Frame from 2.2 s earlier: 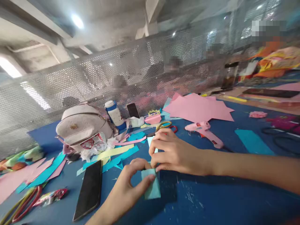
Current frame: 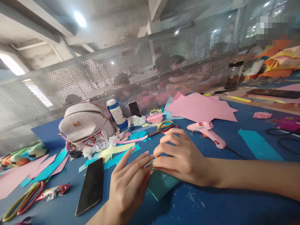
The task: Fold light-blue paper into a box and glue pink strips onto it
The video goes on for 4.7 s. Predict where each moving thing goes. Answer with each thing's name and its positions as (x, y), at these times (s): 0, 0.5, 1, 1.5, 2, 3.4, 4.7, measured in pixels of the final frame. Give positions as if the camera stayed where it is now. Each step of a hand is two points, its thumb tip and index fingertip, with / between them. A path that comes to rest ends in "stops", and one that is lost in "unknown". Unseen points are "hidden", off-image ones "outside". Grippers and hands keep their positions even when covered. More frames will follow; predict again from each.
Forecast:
light-blue folded paper: (164, 179) (164, 171) (163, 175) (159, 163) (149, 155) (155, 168) (155, 165)
left hand: (148, 168)/(154, 172) (145, 163)/(149, 165) (147, 165)/(153, 171) (139, 160)/(146, 165) (144, 165)/(148, 164) (155, 174)/(154, 174) (154, 175)/(158, 172)
right hand: (154, 162)/(157, 164) (157, 154)/(159, 158) (155, 161)/(157, 161) (156, 148)/(159, 149) (155, 148)/(155, 151) (155, 160)/(156, 158) (155, 159)/(156, 157)

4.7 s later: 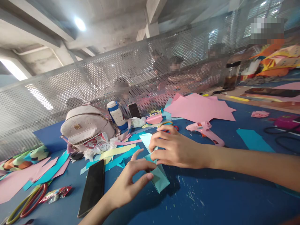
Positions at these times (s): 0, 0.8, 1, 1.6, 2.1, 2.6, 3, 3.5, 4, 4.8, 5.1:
light-blue folded paper: (154, 165) (154, 159) (156, 162) (156, 159) (155, 158) stops
pink hot glue gun: (205, 131) (205, 131) (205, 131) (213, 125) (194, 159) (187, 157) (188, 155) (187, 155) (191, 158) stops
left hand: (153, 175)/(158, 172) (155, 170)/(154, 174) (160, 178)/(158, 176) (159, 178)/(160, 181) (158, 177)/(159, 181) (157, 177)/(155, 179) stops

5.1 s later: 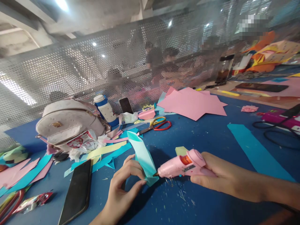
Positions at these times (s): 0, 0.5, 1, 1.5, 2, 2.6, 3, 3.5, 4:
pink hot glue gun: (185, 166) (187, 170) (188, 174) (182, 170) (181, 175) (184, 188) (183, 186) (183, 183) (186, 178)

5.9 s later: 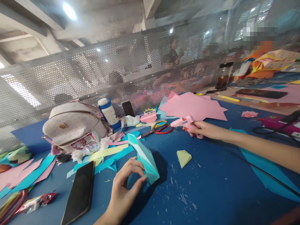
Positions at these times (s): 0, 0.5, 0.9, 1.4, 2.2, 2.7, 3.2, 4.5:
light-blue folded paper: (146, 159) (148, 159) (148, 160) (152, 159) (149, 155) (148, 155) (149, 156) (160, 162)
left hand: (146, 175)/(144, 178) (150, 174)/(148, 178) (151, 177)/(152, 181) (155, 175)/(157, 179) (151, 166)/(151, 171) (148, 163)/(149, 166) (147, 167)/(149, 171) (156, 180)/(164, 185)

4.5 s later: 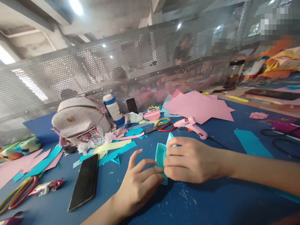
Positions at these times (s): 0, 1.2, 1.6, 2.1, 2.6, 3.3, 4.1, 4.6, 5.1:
light-blue folded paper: (163, 158) (157, 158) (156, 159) (155, 162) (156, 162) (158, 168) stops
right hand: (168, 168)/(171, 172) (166, 173)/(158, 163) (167, 182)/(150, 166) (171, 193)/(148, 164) (167, 176)/(149, 164) (175, 209)/(151, 174) (169, 202)/(153, 180) (163, 167)/(161, 170) (152, 126)/(150, 122)

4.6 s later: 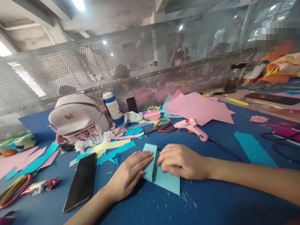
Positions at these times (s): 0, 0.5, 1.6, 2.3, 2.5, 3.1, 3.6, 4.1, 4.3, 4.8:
long translucent glue stick: hidden hidden hidden (188, 154) (216, 169) (215, 198) (218, 201) (220, 202) (224, 193) (222, 199)
left hand: (144, 172)/(154, 158) (143, 171)/(154, 159) (142, 171)/(153, 157) (145, 181)/(152, 156) (145, 179)/(153, 156) unknown
right hand: (163, 168)/(161, 171) (152, 126)/(150, 122) unknown

